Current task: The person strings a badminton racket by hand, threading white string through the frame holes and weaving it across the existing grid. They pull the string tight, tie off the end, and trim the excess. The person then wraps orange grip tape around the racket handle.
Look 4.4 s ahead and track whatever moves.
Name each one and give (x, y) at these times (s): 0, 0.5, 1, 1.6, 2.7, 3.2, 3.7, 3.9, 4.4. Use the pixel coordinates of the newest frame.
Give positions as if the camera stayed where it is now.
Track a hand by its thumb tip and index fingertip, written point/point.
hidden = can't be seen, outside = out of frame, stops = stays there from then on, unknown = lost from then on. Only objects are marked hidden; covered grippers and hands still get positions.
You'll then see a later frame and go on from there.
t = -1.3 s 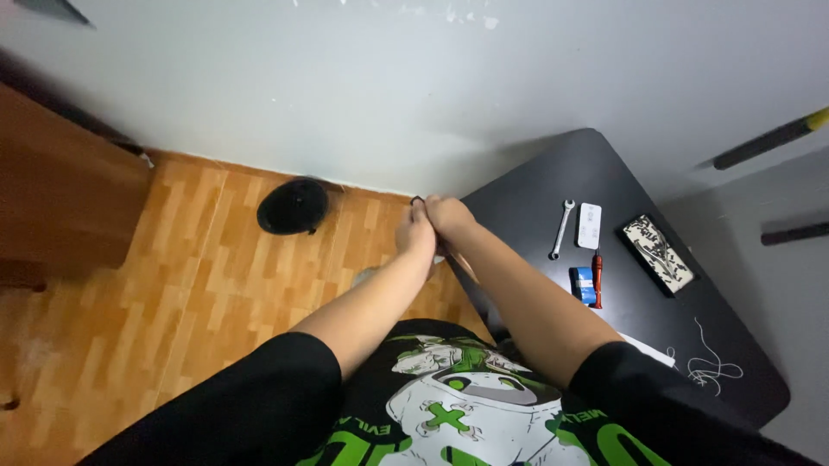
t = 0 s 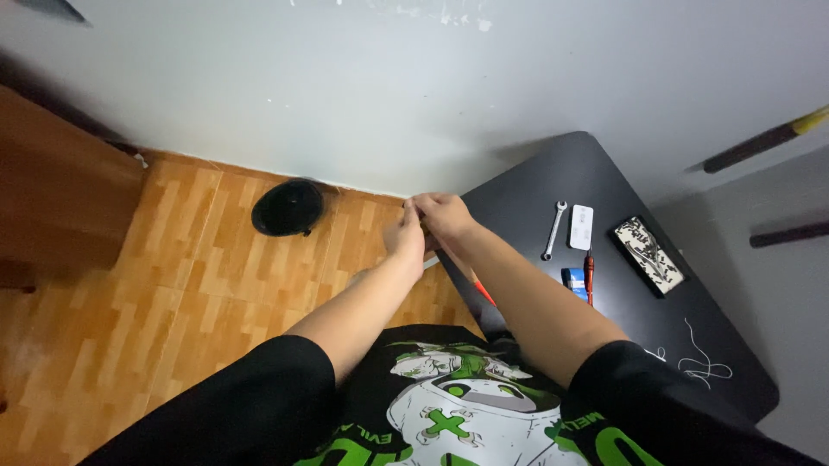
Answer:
badminton racket with red shaft: (481, 287) (436, 249) (436, 250) (496, 295) (498, 300) (487, 297) (484, 299) (481, 294) (466, 291)
left hand: (409, 202)/(422, 212) (405, 211)/(423, 219) (409, 216)/(427, 224) (424, 220)/(439, 224) (426, 210)/(438, 215) (417, 215)/(429, 216) (416, 223)/(432, 221) (416, 226)/(427, 226) (407, 224)/(421, 231)
right hand: (416, 196)/(406, 205) (417, 207)/(418, 218) (420, 210)/(422, 216) (409, 193)/(420, 224) (434, 206)/(420, 218) (424, 209)/(419, 220) (424, 214)/(416, 220) (425, 216)/(419, 226) (414, 213)/(411, 228)

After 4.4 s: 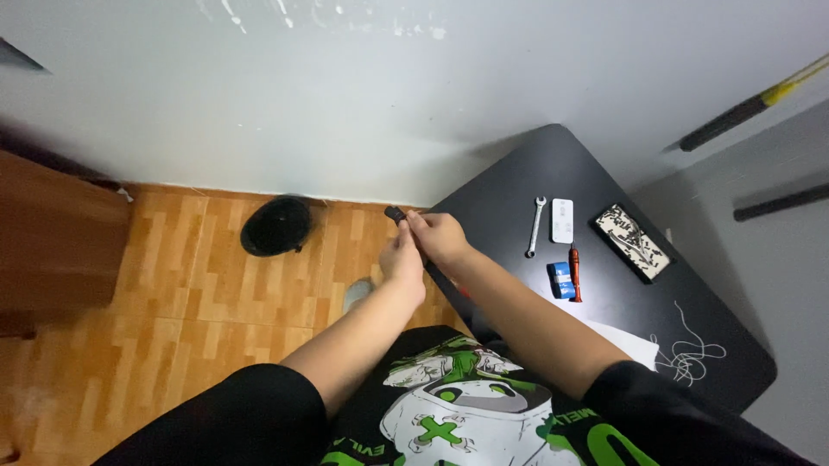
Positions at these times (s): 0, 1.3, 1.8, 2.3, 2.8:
badminton racket with red shaft: (462, 291) (438, 249) (441, 245) (491, 282) (494, 286)
black and orange grip tape: (399, 217) (419, 217) (425, 213) (428, 210) (430, 219)
left hand: (402, 224)/(415, 231) (429, 233)/(436, 250) (436, 227)/(440, 233) (440, 227)/(446, 238) (451, 240)/(458, 253)
right hand: (409, 214)/(406, 229) (433, 222)/(438, 237) (440, 217)/(441, 232) (449, 217)/(448, 232) (458, 226)/(460, 239)

